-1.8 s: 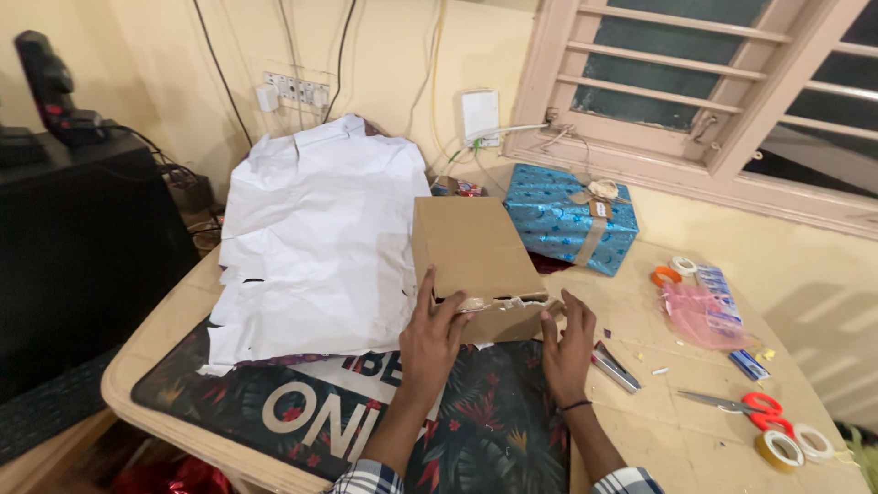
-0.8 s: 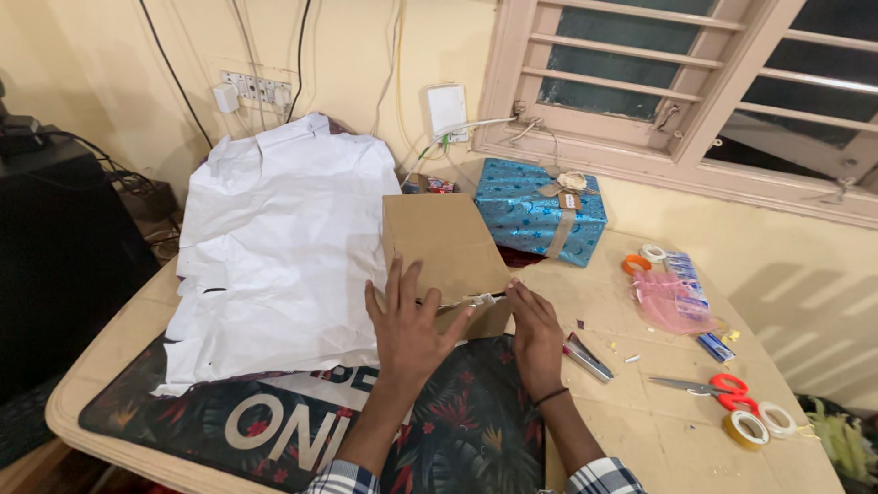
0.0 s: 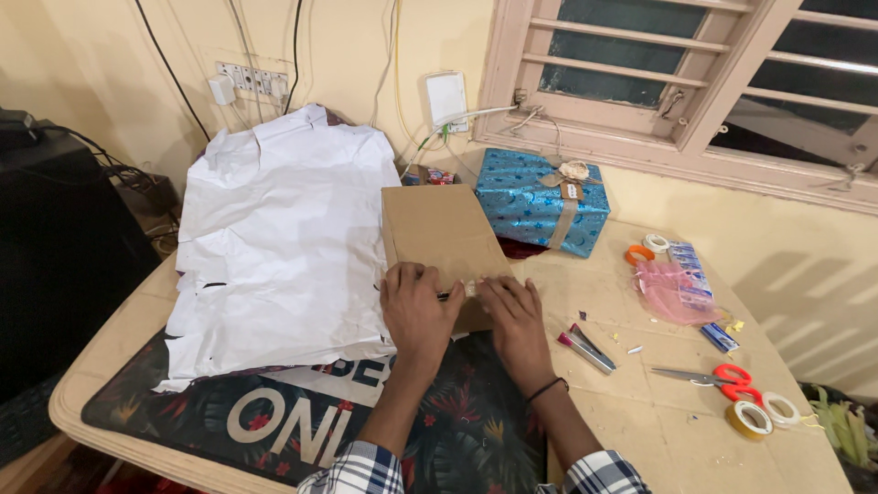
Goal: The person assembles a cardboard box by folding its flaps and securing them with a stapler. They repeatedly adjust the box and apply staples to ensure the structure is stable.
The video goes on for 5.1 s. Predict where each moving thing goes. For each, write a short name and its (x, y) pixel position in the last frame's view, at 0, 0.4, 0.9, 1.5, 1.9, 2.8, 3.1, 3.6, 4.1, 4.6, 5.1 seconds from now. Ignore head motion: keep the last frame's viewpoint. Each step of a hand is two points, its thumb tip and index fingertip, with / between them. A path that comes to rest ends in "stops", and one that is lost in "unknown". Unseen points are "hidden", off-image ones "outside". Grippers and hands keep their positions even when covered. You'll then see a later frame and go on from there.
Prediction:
left hand: (459, 285)/(436, 284) (442, 314)/(435, 301) (442, 303)/(442, 288) (461, 305)/(465, 290) (463, 303)/(466, 291) (453, 307)/(454, 295) (443, 303)/(441, 296) (428, 311)/(410, 286) (419, 319)/(377, 291) (399, 309)/(380, 274) (437, 321)/(424, 310)
right hand: (489, 307)/(480, 282) (480, 305)/(483, 284) (482, 300)/(478, 283) (507, 291)/(507, 274) (508, 320)/(521, 302) (493, 311)/(512, 271) (498, 313)/(489, 274) (488, 314)/(473, 289) (482, 312)/(475, 290) (482, 311)/(476, 290) (492, 319)/(484, 301)

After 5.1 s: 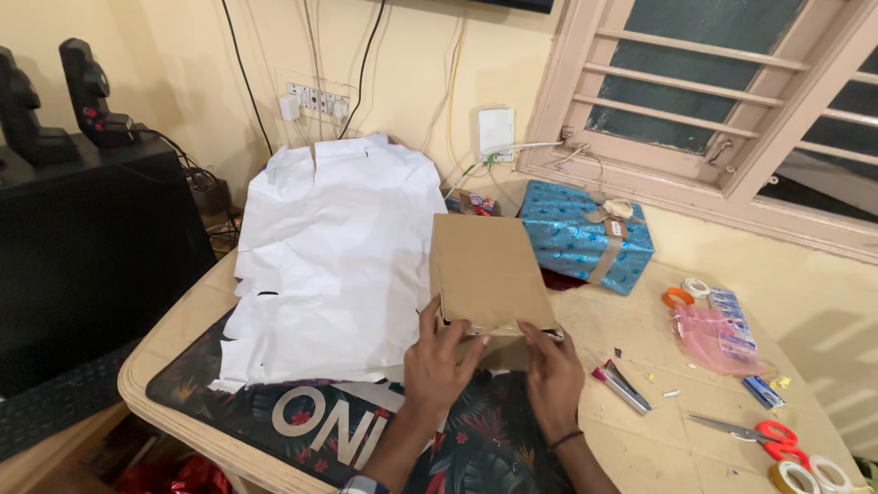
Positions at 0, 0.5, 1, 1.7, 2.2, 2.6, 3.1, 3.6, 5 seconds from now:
pink and silver stapler: (623, 387) (623, 387) (623, 387) (623, 387) (614, 373) (616, 334) (535, 343) (518, 338) (519, 340)
left hand: (479, 336)/(466, 323) (491, 334)/(473, 321) (502, 339)/(510, 312) (503, 335)/(498, 322) (502, 336)/(498, 321) (501, 335)/(498, 320) (499, 336)/(499, 321) (494, 337)/(499, 325) (513, 357)/(508, 320)
right hand: (531, 340)/(524, 321) (538, 345)/(528, 325) (536, 341)/(529, 322) (630, 326)/(650, 305) (620, 387)/(627, 379) (615, 349)/(628, 331) (544, 364)/(542, 322) (525, 361)/(528, 321) (540, 364)/(532, 330)

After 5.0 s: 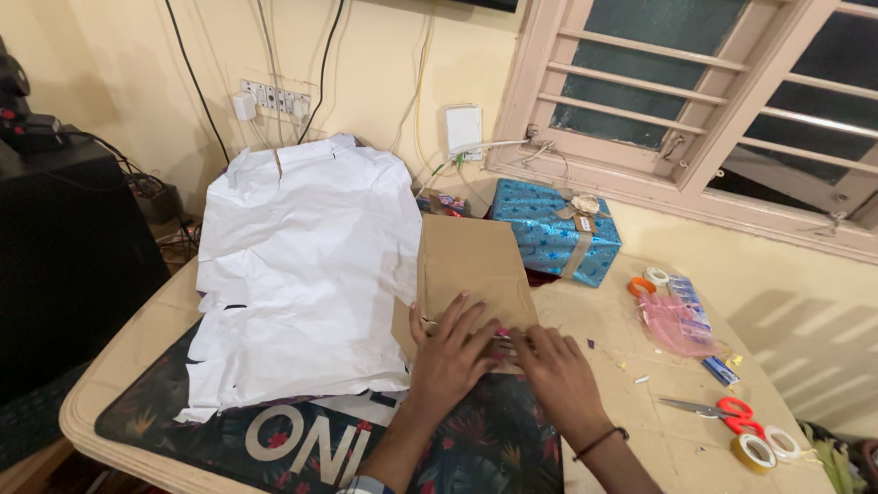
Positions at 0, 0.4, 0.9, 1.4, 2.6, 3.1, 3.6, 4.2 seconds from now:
pink and silver stapler: (505, 344) (602, 348) (563, 359) (553, 378) (516, 356) (495, 362) (520, 349) (500, 339)
left hand: (498, 361)/(492, 324) (481, 346)/(489, 337) (477, 347)/(478, 328) (482, 359)/(474, 326) (476, 340)/(477, 319) stops
right hand: (525, 367)/(516, 333) (599, 353)/(598, 344) (558, 364)/(558, 352) (541, 365)/(545, 349) (522, 359)/(514, 335) (501, 360)/(496, 331) (519, 363)/(530, 335) (515, 360)/(504, 330)

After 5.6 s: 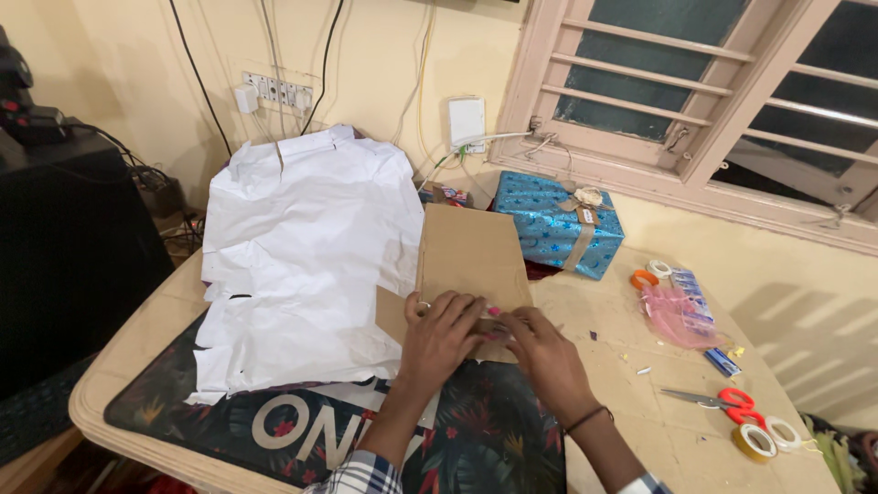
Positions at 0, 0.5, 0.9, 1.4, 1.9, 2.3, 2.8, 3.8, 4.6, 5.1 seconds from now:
pink and silver stapler: (495, 322) (583, 332) (586, 337) (553, 342) (532, 344) (526, 346) (524, 341) (524, 335) (567, 343) (534, 349)
left hand: (481, 337)/(481, 301) (482, 327)/(483, 298) (485, 322)/(485, 301) (506, 329)/(507, 299) (522, 326)/(536, 296) (519, 328)/(521, 313) (521, 325)/(520, 310) (513, 333)/(520, 320) (515, 332)/(535, 294) (444, 323)/(431, 290)
right hand: (510, 347)/(505, 320) (580, 340)/(601, 320) (598, 342)/(583, 340) (529, 348)/(536, 337) (515, 353)/(518, 345) (512, 361)/(528, 335) (524, 354)/(533, 327) (524, 341)/(529, 347) (544, 353)/(553, 337) (517, 352)/(523, 340)

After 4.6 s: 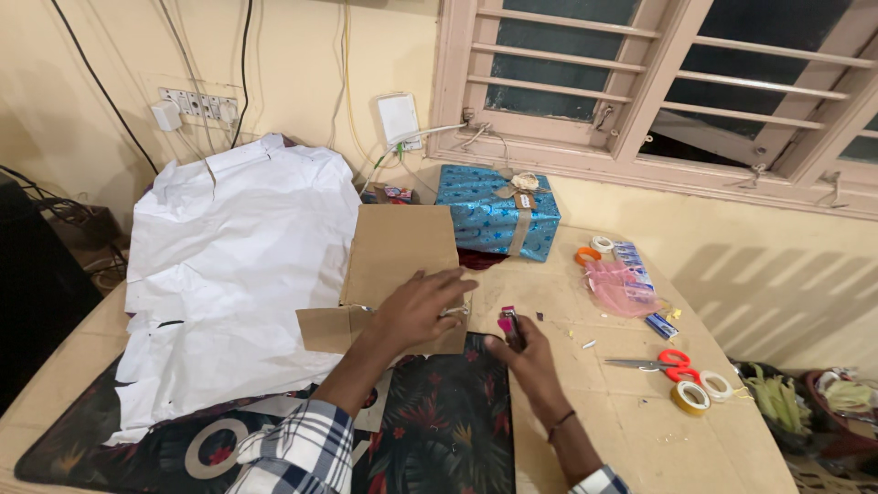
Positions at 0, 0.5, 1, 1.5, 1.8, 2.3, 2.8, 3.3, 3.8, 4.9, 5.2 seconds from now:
brown cardboard box: (402, 270) (406, 275) (402, 277) (409, 280) (416, 279) (423, 280) (442, 287) (446, 275) (447, 274) (428, 272) (429, 272)
pink and silver stapler: (510, 328) (481, 339) (484, 338) (492, 336) (496, 336) (502, 333) (537, 322) (527, 327) (506, 344) (501, 350) (502, 343)
left hand: (458, 325)/(473, 284) (381, 324)/(362, 294) (358, 330)/(288, 313) (396, 342)/(349, 288) (385, 322)/(359, 291) (389, 335)/(376, 310) (412, 353)/(425, 313) (449, 329)/(458, 310) (457, 327)/(461, 305) (465, 325)/(470, 312) (467, 325)/(470, 311)
right hand: (488, 341)/(497, 324) (463, 344)/(470, 331) (466, 339)/(469, 348) (470, 337)/(469, 333) (473, 334)/(474, 340) (485, 330)/(488, 326) (519, 319)/(518, 325) (510, 329)/(536, 322) (498, 350)/(515, 334) (486, 357)/(508, 327) (511, 346)/(519, 335)

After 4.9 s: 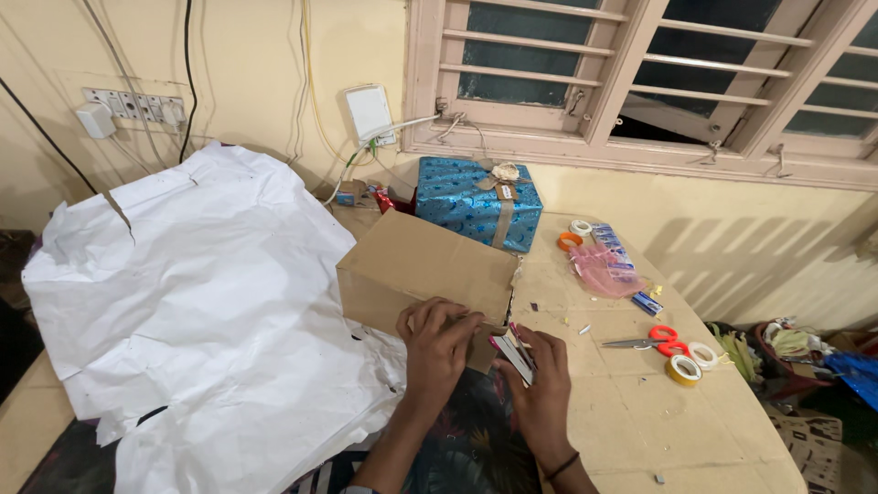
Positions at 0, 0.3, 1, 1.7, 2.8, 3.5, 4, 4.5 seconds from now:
pink and silver stapler: (513, 354) (510, 344) (516, 340) (517, 333) (500, 328) stops
left hand: (474, 331)/(479, 318) (477, 332)/(478, 317) (476, 330)/(477, 317) (475, 329)/(477, 314) (487, 341)/(479, 303) (492, 341)/(489, 314) (491, 333)/(490, 310) (486, 356)/(490, 311)
right hand: (498, 362)/(519, 329) (520, 347)/(525, 333) (520, 335)/(523, 335) (511, 359)/(503, 322) (509, 345)/(504, 321) (505, 338)/(503, 315) (508, 336)/(509, 317) (508, 348)/(506, 319)

